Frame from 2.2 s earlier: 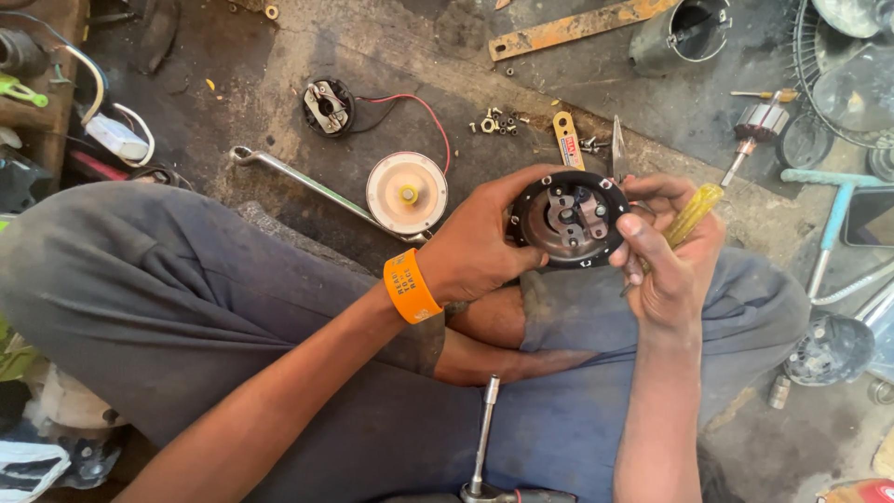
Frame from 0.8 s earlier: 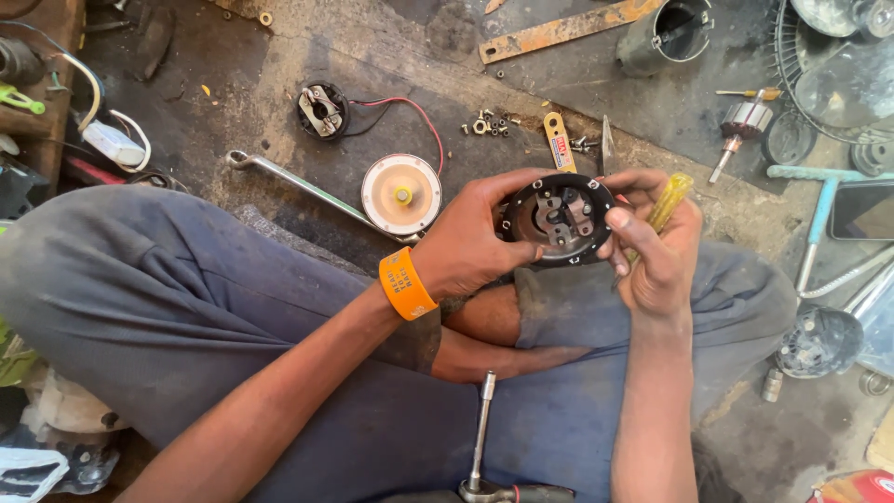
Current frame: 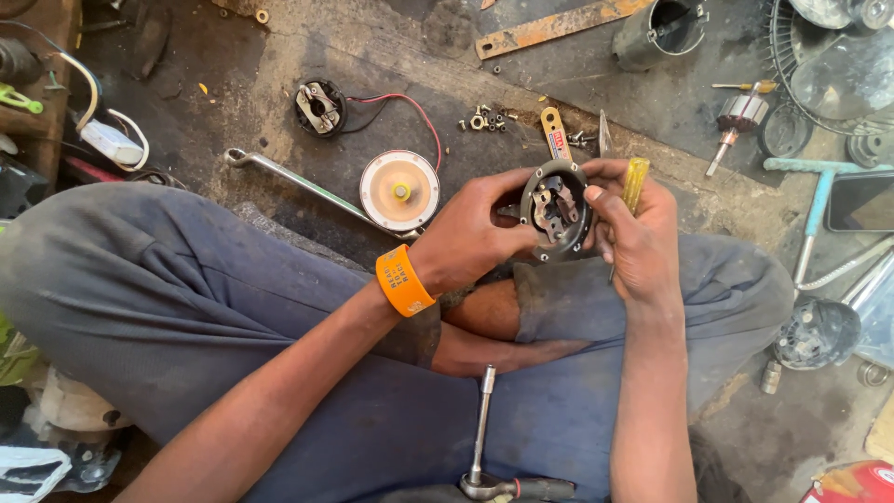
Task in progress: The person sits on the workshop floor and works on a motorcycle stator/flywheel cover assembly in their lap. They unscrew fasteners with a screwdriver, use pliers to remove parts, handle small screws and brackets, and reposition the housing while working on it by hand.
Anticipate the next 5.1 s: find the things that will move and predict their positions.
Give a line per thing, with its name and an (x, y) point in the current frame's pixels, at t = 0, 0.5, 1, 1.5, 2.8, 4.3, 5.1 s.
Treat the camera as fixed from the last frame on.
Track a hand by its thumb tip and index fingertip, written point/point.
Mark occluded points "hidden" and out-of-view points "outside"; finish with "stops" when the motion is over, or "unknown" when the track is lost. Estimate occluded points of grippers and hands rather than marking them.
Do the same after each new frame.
round black metal housing: (556, 210) (535, 209) (528, 211) (524, 195) (509, 180) (503, 195) (502, 187)
yellow-handled screwdriver: (627, 212) (624, 216) (618, 211) (656, 203) (575, 201) (574, 204) (582, 188)
left hand: (544, 239)/(563, 192) (534, 228)/(547, 183) (535, 216)/(543, 185) (504, 175)/(529, 181) (518, 166)/(502, 148) (515, 143)/(513, 160) (494, 135)/(504, 144)
right hand: (592, 189)/(585, 172) (583, 200)/(577, 179) (601, 188)/(572, 182) (684, 183)/(648, 185) (568, 209)/(559, 180) (574, 208)/(568, 193) (570, 198)/(573, 179)

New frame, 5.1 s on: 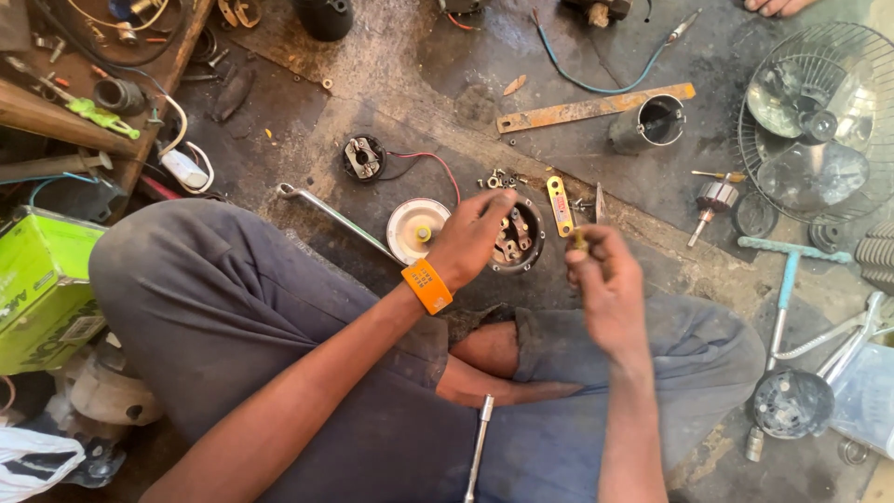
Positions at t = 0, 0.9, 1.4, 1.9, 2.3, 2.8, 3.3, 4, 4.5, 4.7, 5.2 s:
round black metal housing: (511, 235) (521, 247) (535, 249) (538, 252) (536, 264) (534, 273) (530, 261) (521, 249) (521, 254) stops
yellow-handled screwdriver: (578, 242) (546, 247) (599, 241) (595, 256) (571, 259) (560, 265) (581, 262) (617, 276) (603, 281) (611, 276) (649, 266)
left hand: (509, 192)/(514, 200) (516, 219)/(514, 230) (530, 213)/(538, 228) (540, 226)/(548, 228) (545, 238)/(544, 241) (538, 249)/(526, 258) (524, 231)/(540, 234) (527, 211)/(539, 234) (534, 218)/(538, 241) (536, 219)/(542, 240) (523, 218)/(536, 240)
right hand: (568, 249)/(571, 233) (532, 259)/(545, 247) (575, 248)/(574, 235) (557, 275)/(576, 237) (542, 276)/(559, 245) (539, 281)/(545, 254) (567, 271)/(576, 244) (614, 278)/(639, 271) (589, 277)/(611, 274) (607, 273)/(623, 267) (667, 236)/(669, 233)

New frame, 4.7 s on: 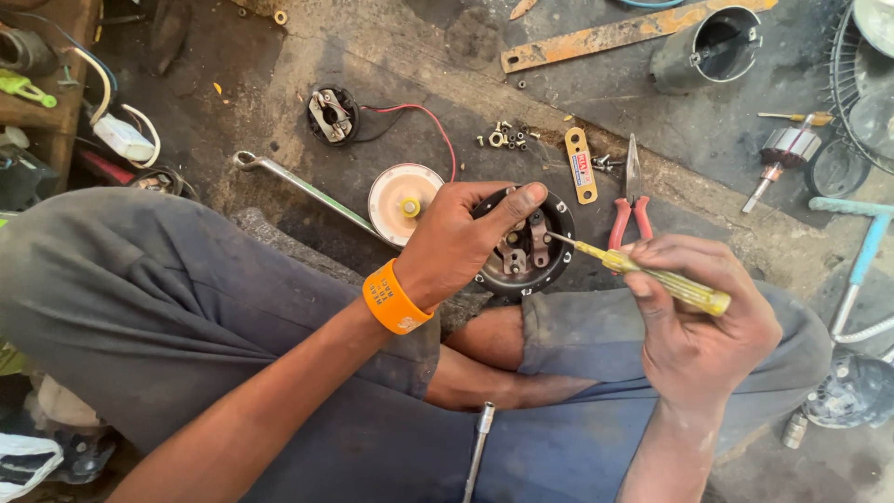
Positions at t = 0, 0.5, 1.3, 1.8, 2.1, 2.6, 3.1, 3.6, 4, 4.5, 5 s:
round black metal housing: (524, 242) (527, 236) (511, 217) (515, 214) (509, 216) (505, 205) (507, 205) (516, 226) (508, 227) (510, 216) (504, 174)
yellow-handled screwdriver: (637, 270) (688, 250) (661, 251) (614, 249) (605, 241) (577, 250) (681, 222) (605, 209) stops
red-handled needle-nose pliers: (633, 201) (633, 201) (633, 201) (633, 201) (633, 201) (633, 201) (633, 201) (626, 200) (629, 198) (622, 205) (654, 190)
left hand: (538, 193)/(548, 217) (522, 189)/(541, 215) (514, 178)/(517, 187) (518, 177)/(515, 188) (521, 175)/(511, 194) (508, 171)/(509, 175) (510, 175)/(507, 181) (517, 170)/(516, 196) (510, 169)/(524, 190) (497, 159)/(524, 153) (523, 112)/(542, 92)
right hand: (631, 268)/(653, 258) (718, 212)/(720, 205) (680, 227)/(705, 216) (616, 236)/(645, 221) (613, 232)/(624, 214) (561, 251)/(565, 229) (685, 194)/(689, 169) (612, 226)/(651, 184) (607, 244)/(653, 190) (627, 194)/(639, 216) (644, 167)/(660, 165)

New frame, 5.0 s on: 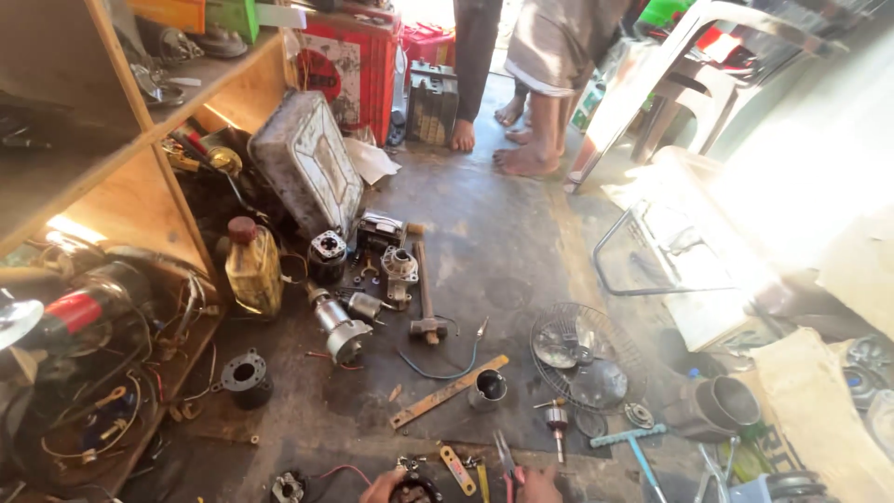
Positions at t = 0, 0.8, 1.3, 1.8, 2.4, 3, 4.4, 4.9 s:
red-handled needle-nose pliers: (510, 471) (460, 485) outside outside outside outside outside outside
left hand: (414, 448)/(421, 435) (386, 457)/(402, 464) (396, 458)/(410, 471) (389, 458)/(404, 464) (384, 459)/(402, 469) (387, 460)/(404, 468) (391, 464)/(407, 472) (394, 364)/(405, 384)
right hand: (499, 460)/(509, 456) outside outside outside outside outside outside unknown

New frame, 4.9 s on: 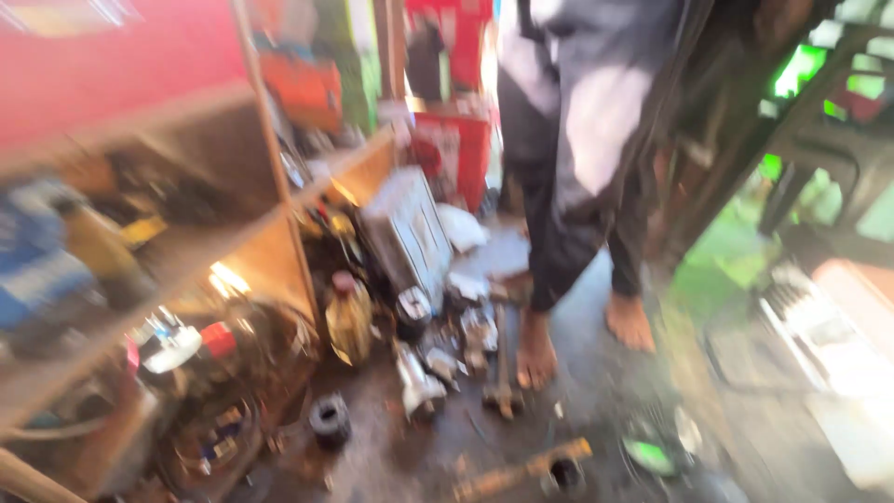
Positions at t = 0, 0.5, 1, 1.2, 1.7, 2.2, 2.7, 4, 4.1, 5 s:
left hand: (456, 439)/(468, 464) outside outside outside outside outside outside outside outside outside

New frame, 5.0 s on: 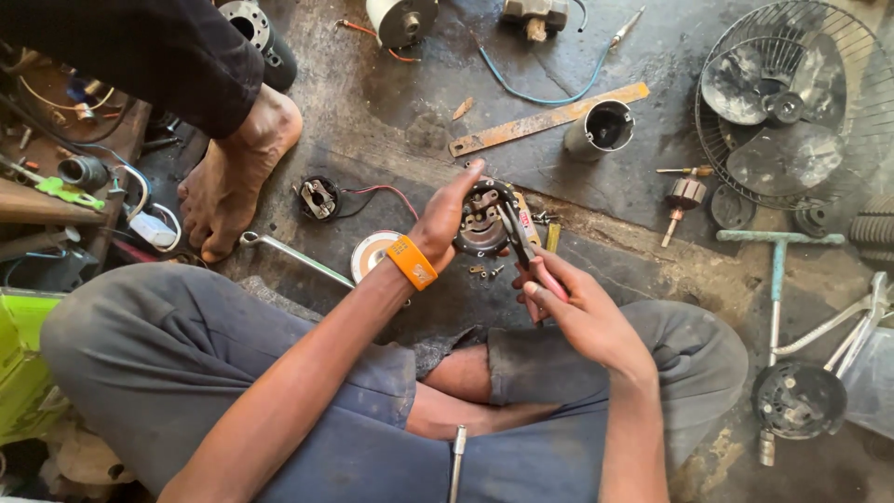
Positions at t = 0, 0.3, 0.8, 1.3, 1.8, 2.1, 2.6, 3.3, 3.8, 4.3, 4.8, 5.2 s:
round black metal housing: (485, 218) (488, 222) (488, 216) (489, 217) (484, 219) (475, 220) (470, 217) (477, 218) (475, 208) (483, 202) (458, 216) (427, 212)
yellow-handled screwdriver: (552, 242) (552, 242) (552, 242) (552, 242) (552, 242) (552, 242) (552, 242) (552, 242) (552, 242) (552, 242) (552, 242) (535, 270)
red-handled needle-nose pliers: (529, 261) (528, 258) (524, 248) (519, 250) (513, 249) (504, 251) (497, 248) (505, 250) (506, 258) (595, 239) (583, 239) (579, 243)
left hand: (475, 162)/(500, 191) (484, 171)/(503, 196) (479, 172)/(504, 192) (482, 170)/(510, 189) (471, 171)/(493, 184) (465, 177)/(501, 181) (457, 172)/(491, 178) (468, 177)/(507, 181) (464, 169)/(496, 168) (451, 162)/(509, 154) (441, 167)/(470, 184) (394, 162)/(434, 176)
right hand: (526, 287)/(514, 255) (523, 285)/(513, 256) (517, 271)/(515, 233) (511, 273)/(500, 264) (501, 270)/(509, 278) (491, 268)/(504, 286) (485, 264)/(492, 273) (498, 267)/(488, 270) (505, 286)/(504, 277) (582, 268)/(609, 237) (563, 271)/(599, 241) (518, 261)/(523, 241)

